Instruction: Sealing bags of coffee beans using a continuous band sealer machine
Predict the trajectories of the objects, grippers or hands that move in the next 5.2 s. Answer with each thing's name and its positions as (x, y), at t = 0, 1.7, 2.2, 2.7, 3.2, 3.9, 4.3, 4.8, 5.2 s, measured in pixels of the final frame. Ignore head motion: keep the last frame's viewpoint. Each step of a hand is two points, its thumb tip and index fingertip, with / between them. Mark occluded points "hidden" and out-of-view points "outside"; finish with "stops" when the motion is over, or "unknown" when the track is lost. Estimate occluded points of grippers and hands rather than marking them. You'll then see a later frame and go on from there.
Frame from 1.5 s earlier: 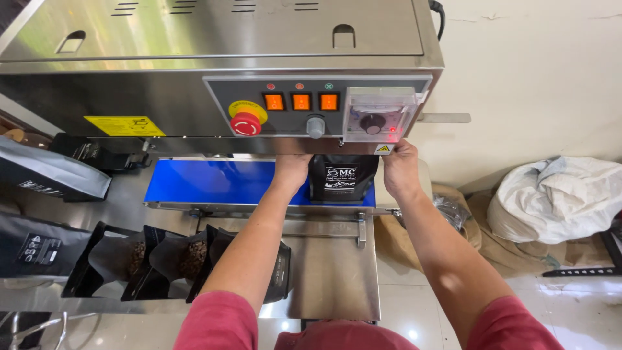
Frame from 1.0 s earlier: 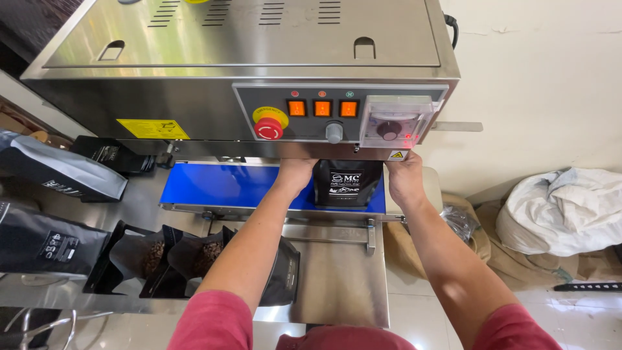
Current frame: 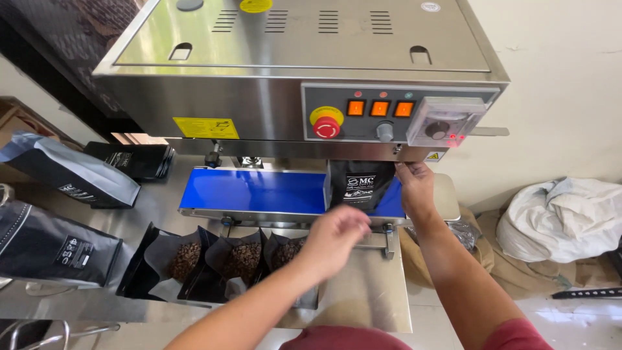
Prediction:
black MC coffee bag: (359, 186) (280, 176) stops
black MC coffee bag: (139, 262) (139, 262) (139, 262) (139, 262) (177, 261) (183, 255) (197, 260) (231, 264) (265, 268)
open black bag of coffee beans: (180, 262) (180, 262) (180, 262) (180, 262) (202, 261) (207, 258) (224, 263) (263, 272) (302, 274)
open black bag of coffee beans: (237, 264) (237, 264) (237, 264) (237, 264) (261, 263) (263, 260) (277, 264) (314, 274) (355, 278)
open black bag of coffee beans: (288, 259) (288, 259) (288, 259) (288, 259) (309, 265) (315, 261) (327, 264) (369, 275) (413, 280)
right hand: (393, 157)/(394, 161) (375, 212)/(373, 200) (376, 236)/(373, 226) (354, 277)/(355, 267) (337, 277)/(334, 270) (333, 276)/(329, 268) (336, 283)/(331, 273) (355, 292)/(363, 275) (403, 286)/(410, 274)

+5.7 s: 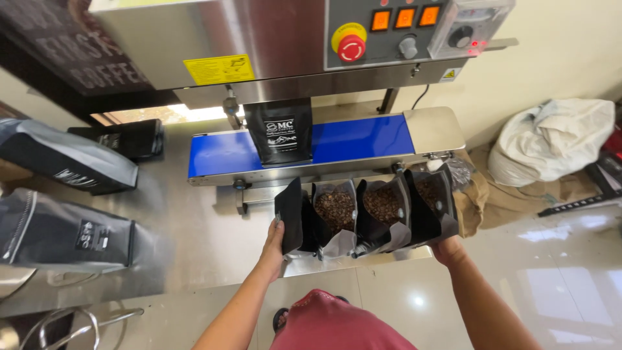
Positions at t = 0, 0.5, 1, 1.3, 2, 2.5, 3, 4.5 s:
black MC coffee bag: (281, 132) (281, 132) (281, 132) (281, 132) (281, 132) (281, 132) (267, 137) (255, 129)
open black bag of coffee beans: (335, 214) (336, 214) (317, 205) stops
left hand: (281, 216)/(277, 214) (274, 218)/(269, 216) (212, 208)/(219, 200) (188, 192)/(196, 185) (172, 201)/(182, 195) (193, 142)/(195, 133) (201, 123)/(198, 110) (187, 113)/(182, 100)
right hand: (441, 209)/(441, 200) (459, 209)/(454, 203) (455, 237)/(451, 228) (334, 222)/(329, 215) (257, 215)/(254, 208) (284, 126)/(296, 120) (284, 122)/(291, 118) (248, 115)/(258, 114)

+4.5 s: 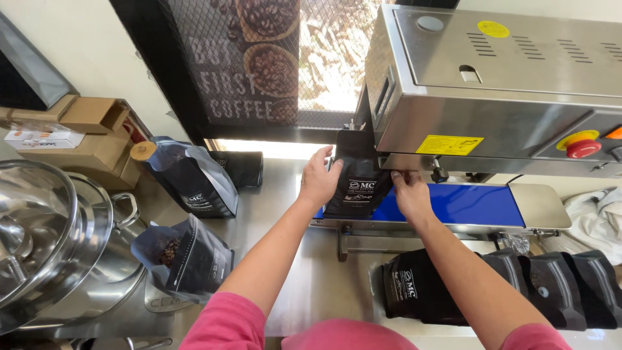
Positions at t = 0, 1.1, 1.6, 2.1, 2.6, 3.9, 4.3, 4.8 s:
black MC coffee bag: (358, 177) (345, 175) (341, 174) (335, 173) (325, 173) (299, 250) (300, 267) (289, 275)
left hand: (341, 163)/(332, 148) (328, 161)/(321, 148) (320, 159)/(314, 148) (310, 158)/(307, 157) (296, 156)/(297, 157) (260, 235)/(266, 244) (271, 253)/(271, 254) (269, 253)/(269, 253)
right hand: (396, 173)/(397, 171) (380, 172)/(380, 176) (370, 170)/(372, 172) (359, 165)/(363, 156) (347, 157)/(350, 146) (318, 222)/(317, 229) (313, 240)/(316, 230) (280, 244)/(279, 244)

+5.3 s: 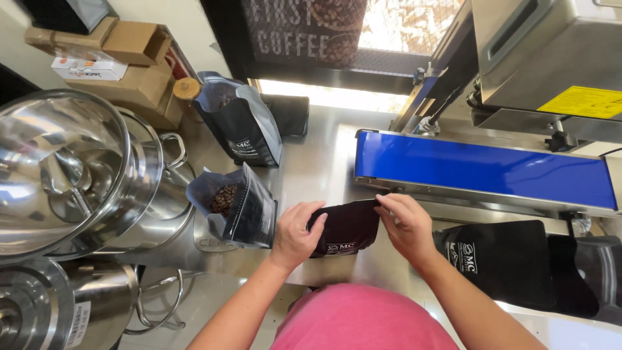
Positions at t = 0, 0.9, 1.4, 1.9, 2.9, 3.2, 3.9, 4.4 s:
black MC coffee bag: (345, 228) (352, 231) (353, 233) (348, 237) stops
left hand: (326, 214)/(327, 206) (345, 208)/(355, 205) (350, 210)/(355, 209) (367, 214)/(362, 215) (367, 220)/(362, 218) (358, 216)/(358, 212) stops
right hand: (378, 205)/(377, 199) (378, 210)/(373, 203) (375, 209)/(373, 207) (378, 215)/(375, 219) (375, 217)/(374, 218) (379, 216)/(371, 212) (377, 217)/(370, 216) (375, 218)/(373, 218)

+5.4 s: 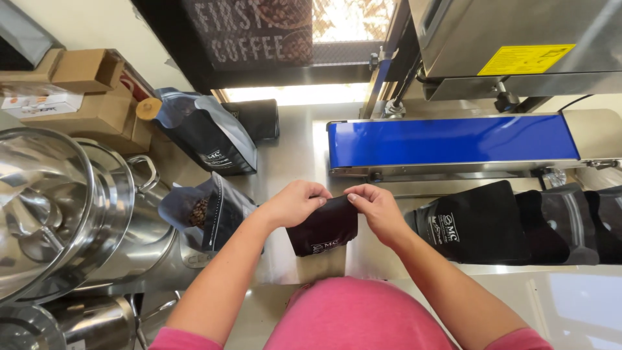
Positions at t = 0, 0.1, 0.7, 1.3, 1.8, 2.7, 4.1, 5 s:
black MC coffee bag: (324, 227) (322, 227) (322, 231) (314, 233) (346, 226) (440, 228) (430, 229) (416, 231)
left hand: (321, 202)/(330, 202) (321, 200)/(329, 201) (335, 202)/(334, 203) (300, 215)/(301, 212) (317, 216)/(322, 222) (384, 210)/(394, 215) (381, 211)/(406, 220) (377, 211)/(370, 211)
right hand: (349, 196)/(344, 191) (348, 196)/(343, 189) (344, 197)/(342, 199) (352, 200)/(349, 202) (370, 229)/(369, 228) (435, 266)/(431, 251) (489, 284)/(472, 274) (452, 261)/(452, 248)

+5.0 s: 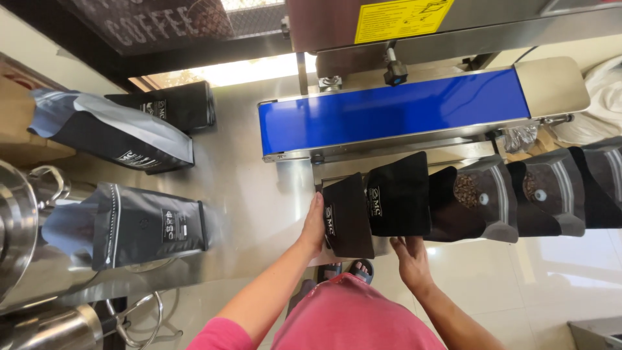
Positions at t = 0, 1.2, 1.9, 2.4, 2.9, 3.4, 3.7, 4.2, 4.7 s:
black MC coffee bag: (346, 217) (295, 224) (288, 225) (307, 222) stops
black MC coffee bag: (398, 196) (344, 210) (333, 207) (365, 210) stops
open black bag of coffee beans: (473, 200) (473, 200) (473, 200) (473, 200) (470, 200) (360, 203) (361, 205) (392, 206) (392, 206)
open black bag of coffee beans: (547, 194) (547, 194) (547, 194) (547, 194) (530, 194) (427, 197) (424, 199) (444, 200) (444, 200)
open black bag of coffee beans: (601, 185) (601, 185) (601, 185) (601, 185) (605, 184) (519, 191) (520, 192) (584, 192) outside
left hand: (317, 196)/(318, 194) (281, 200)/(289, 196) (264, 208)/(285, 209) (327, 282)/(329, 286) (409, 208)/(399, 197) (336, 227)/(333, 221) (341, 243)/(339, 234) (444, 263)/(438, 254) (543, 221)/(520, 197)
right hand: (396, 239)/(399, 224) (366, 208)/(358, 198) (354, 202)/(347, 191) (502, 263)/(490, 256) (535, 183)/(520, 182) (473, 181)/(451, 186) (471, 183)/(451, 184) (505, 211)/(499, 201) (567, 177)/(553, 178)

